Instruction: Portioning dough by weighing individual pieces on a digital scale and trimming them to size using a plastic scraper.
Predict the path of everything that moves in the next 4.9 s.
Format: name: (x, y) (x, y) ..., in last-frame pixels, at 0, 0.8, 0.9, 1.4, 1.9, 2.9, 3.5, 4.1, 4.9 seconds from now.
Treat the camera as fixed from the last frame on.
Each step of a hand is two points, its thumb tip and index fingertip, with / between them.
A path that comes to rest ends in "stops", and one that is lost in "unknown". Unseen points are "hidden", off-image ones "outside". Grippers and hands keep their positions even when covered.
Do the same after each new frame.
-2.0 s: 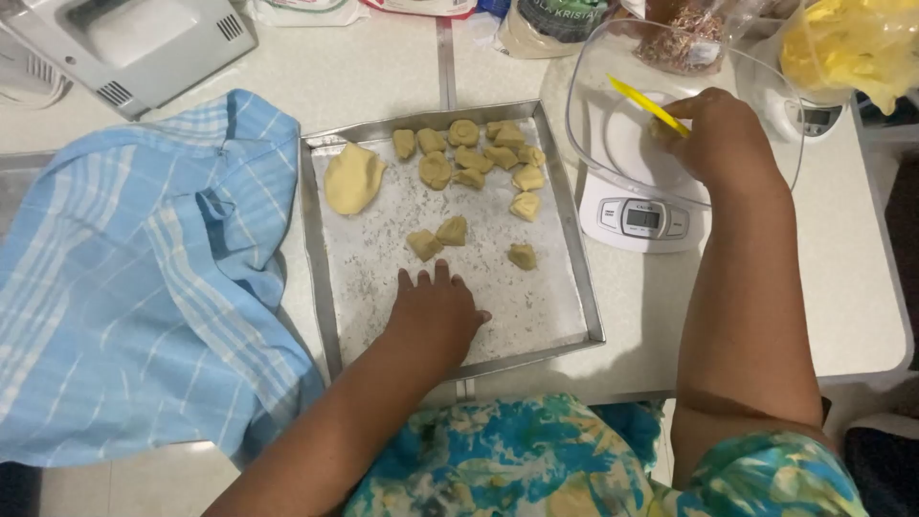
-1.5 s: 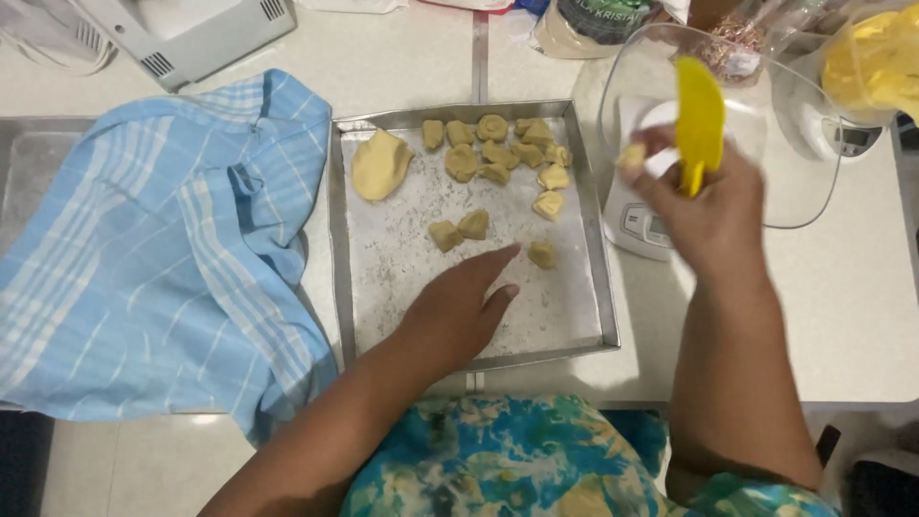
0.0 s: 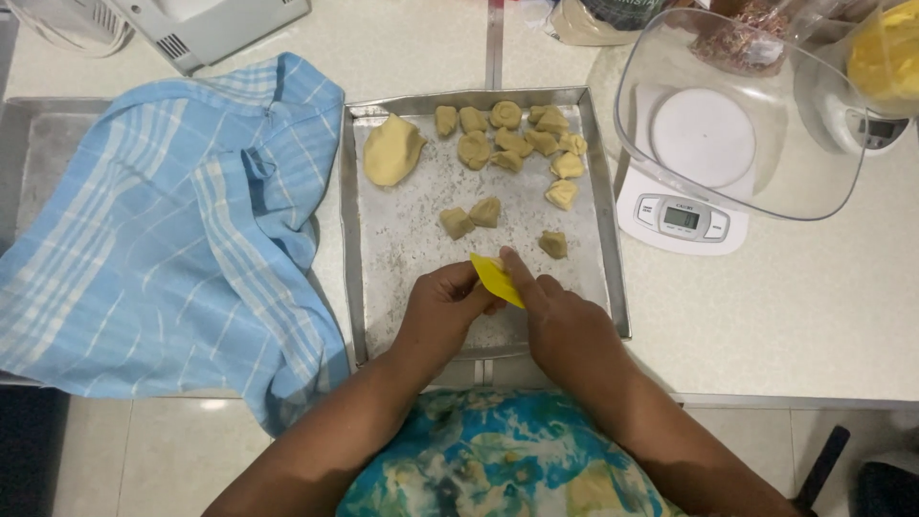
yellow plastic scraper: (498, 281) (536, 256) (526, 272) (715, 81) (766, 71) (745, 81) (694, 122) (556, 264) (747, 134)
small dough piece: hidden (505, 273) (540, 246) (695, 129) (701, 142) stops
left hand: (502, 279)/(504, 261) (503, 263)/(502, 238) (517, 274)/(511, 236) (508, 284)/(496, 271) (476, 310)/(493, 282) (499, 292)/(485, 270) (500, 288)/(534, 270) (548, 261)/(544, 253) (533, 283)/(544, 270)
right hand: (530, 306)/(510, 260) (527, 281)/(527, 242) (526, 286)/(520, 255) (702, 128)/(721, 129) (769, 96)/(767, 102) (747, 104)/(751, 113) (686, 146)/(688, 109) (569, 280)/(553, 237) (763, 169)/(765, 144)

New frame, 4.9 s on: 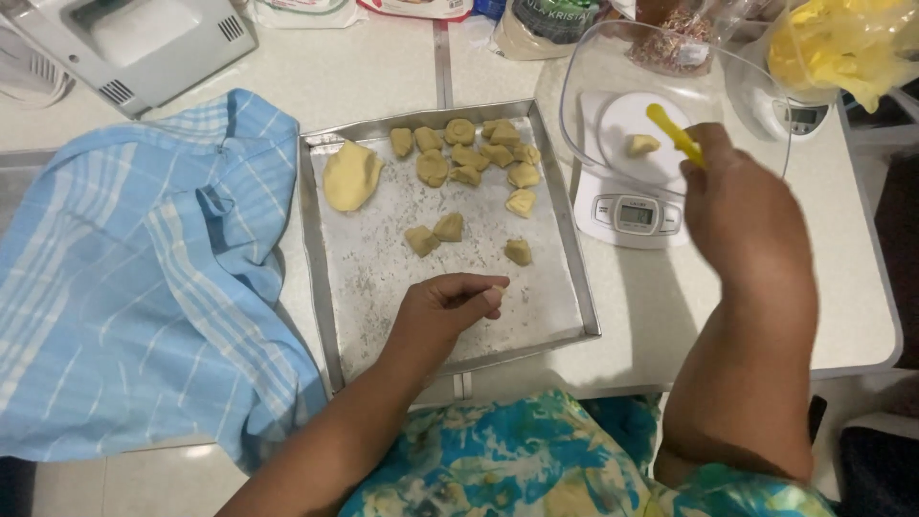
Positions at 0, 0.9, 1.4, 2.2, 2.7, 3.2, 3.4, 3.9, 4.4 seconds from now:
yellow plastic scraper: (676, 135) (728, 82) (714, 96) (696, 99) (662, 112) (645, 117) (686, 89) (557, 253) (582, 243)
small dough piece: (642, 144) (642, 144) (642, 144) (642, 144) (642, 144) (642, 138) (636, 128) (486, 278) (397, 192)
left hand: (495, 295)/(505, 281) (501, 301)/(509, 287) (505, 306)/(511, 291) (503, 304)/(507, 300) (500, 306)/(509, 301) (503, 309)/(515, 293) (501, 301)/(511, 283) (482, 277)/(496, 260) (414, 212)/(411, 176)
right hand: (694, 166)/(693, 142) (730, 108)/(729, 101) (715, 111)/(713, 109) (700, 117)/(700, 101) (667, 150)/(674, 113) (649, 139)/(663, 136) (643, 144)/(659, 135) (498, 279)/(514, 279) (529, 265)/(525, 235)

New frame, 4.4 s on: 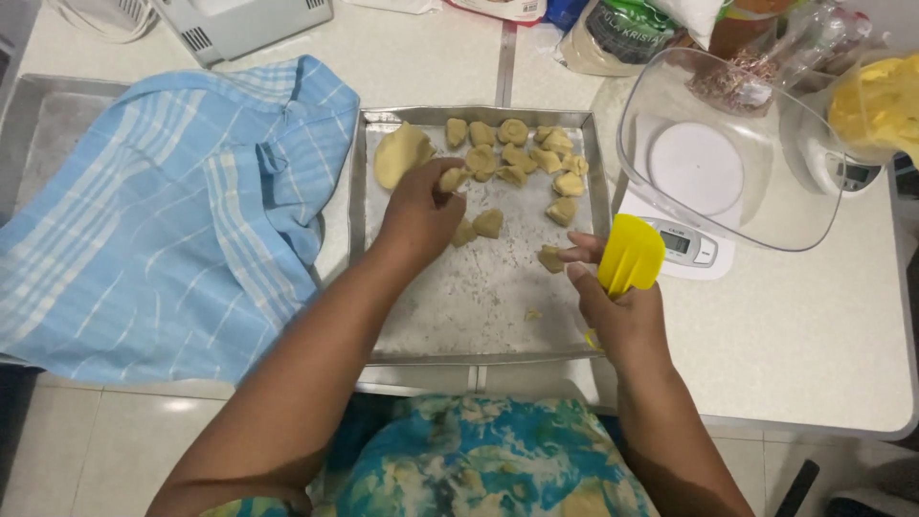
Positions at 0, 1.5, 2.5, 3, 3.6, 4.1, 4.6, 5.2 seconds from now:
yellow plastic scraper: (629, 257) (748, 115) (775, 108) (756, 114) (744, 119) (725, 122) (546, 281) (524, 315)
small dough piece: (488, 223) (714, 169) (695, 178) (695, 178) (695, 178) (709, 157) (506, 255) (500, 270)
left hand: (464, 202)/(466, 167) (515, 329)/(494, 269) (500, 329)/(500, 302) (505, 328)/(498, 303) (496, 329)/(498, 301) (513, 322)/(493, 275) (521, 253)/(531, 240) (525, 274)/(524, 263)
right hand: (573, 270)/(572, 241) (716, 169)/(732, 165) (767, 140)/(771, 158) (749, 144)/(758, 158) (739, 146)/(750, 155) (731, 155)/(727, 157) (541, 277)/(526, 248) (536, 309)/(531, 278)

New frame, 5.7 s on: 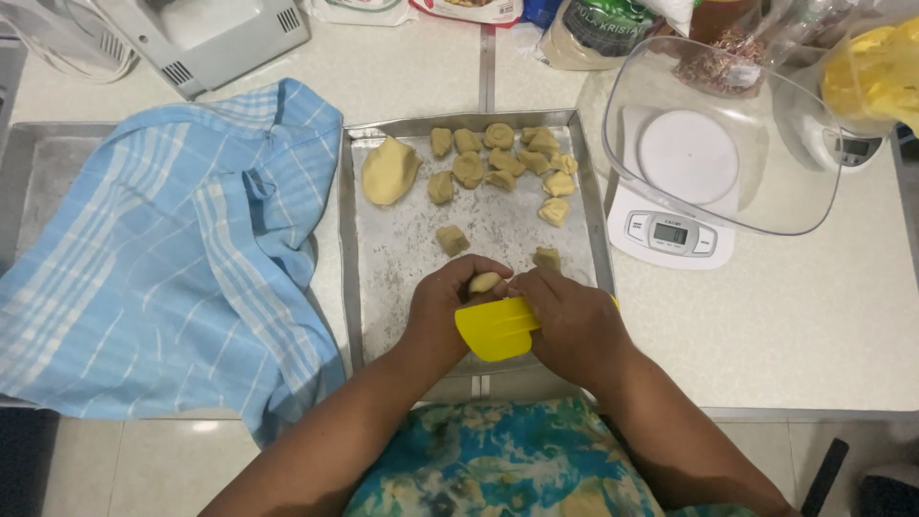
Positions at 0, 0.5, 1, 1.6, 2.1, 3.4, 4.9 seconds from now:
yellow plastic scraper: (498, 327) (504, 291) (529, 307) (587, 279) (559, 282) (762, 93) (643, 179)
small dough piece: (484, 281) (436, 168) (514, 131) (516, 140) stops
small dough piece: (452, 240) (452, 240) (452, 240) (473, 245) (489, 250) (686, 154) (609, 186)
left hand: (506, 286)/(508, 269) (426, 152)/(448, 146) (529, 145)/(522, 129) (461, 248)/(468, 229) (497, 255)/(494, 249) (514, 311)/(492, 288) (520, 263)/(520, 225)
right hand: (519, 308)/(511, 287) (539, 304)/(523, 280) (568, 316)/(544, 285) (604, 297)/(589, 258) (536, 285)/(541, 234) (762, 120)/(774, 135) (638, 199)/(635, 186)

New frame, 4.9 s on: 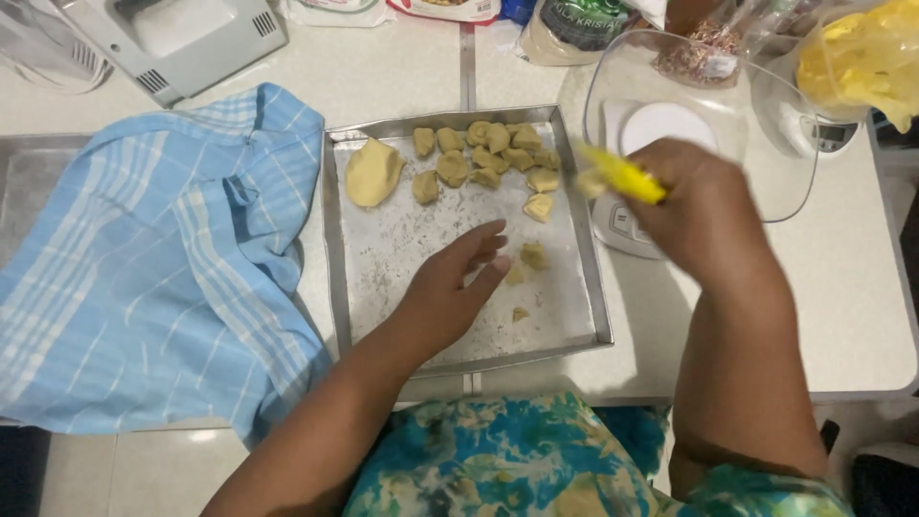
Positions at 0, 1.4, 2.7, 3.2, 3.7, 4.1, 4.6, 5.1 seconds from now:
yellow plastic scraper: (623, 174) (508, 288) (528, 284) (521, 305) (552, 277) (599, 261) (582, 266) (588, 271)
small dough piece: (590, 182) (482, 278) (468, 258) (468, 212) (468, 171) (468, 141) stops
left hand: (504, 262)/(504, 224) (494, 278)/(507, 255) (483, 256)/(485, 245) (458, 156)/(460, 156) (489, 148)/(472, 119) (538, 263)/(549, 255) (517, 285)/(526, 274) (520, 254)/(518, 254)
right hand: (619, 194)/(616, 182) (531, 308)/(518, 256) (555, 308)/(533, 266) (549, 324)/(520, 291) (577, 303)/(565, 274) (603, 274)/(598, 249) (593, 284)/(587, 259) (589, 282)/(581, 255)

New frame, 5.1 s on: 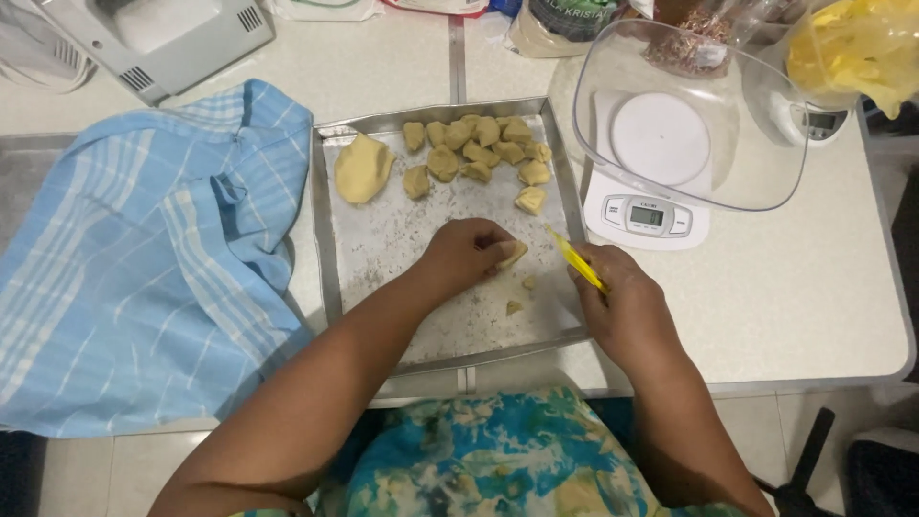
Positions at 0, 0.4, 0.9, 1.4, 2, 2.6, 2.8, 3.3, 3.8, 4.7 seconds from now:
yellow plastic scraper: (577, 261) (562, 291) (614, 224) (671, 102) (732, 66) (684, 105) (657, 114) (503, 132) (522, 227) (565, 253)
small dough piece: (511, 254) (530, 269) (570, 224) (659, 150) (660, 156) (660, 156) (661, 148) (610, 157) (539, 170) (539, 170)
large dough lump: (363, 168) (363, 168) (363, 168) (363, 168) (363, 168) (363, 168) (363, 168) (363, 168) (370, 154) (507, 285)
left hand: (510, 246)/(508, 246) (530, 254)/(538, 260) (510, 257)/(518, 248) (489, 301)/(456, 256) (489, 300)/(455, 260) (488, 301)/(454, 260) (489, 302)/(455, 259) (406, 220)/(406, 208) (375, 175)/(348, 142) (549, 324)/(528, 235)
right hand: (578, 272)/(570, 245) (535, 280)/(539, 248) (569, 238)/(584, 216) (672, 148)/(698, 148) (738, 97)/(746, 106) (689, 143)/(689, 127) (676, 152)/(680, 148) (544, 163)/(540, 144) (531, 259)/(528, 218) (482, 259)/(501, 253)

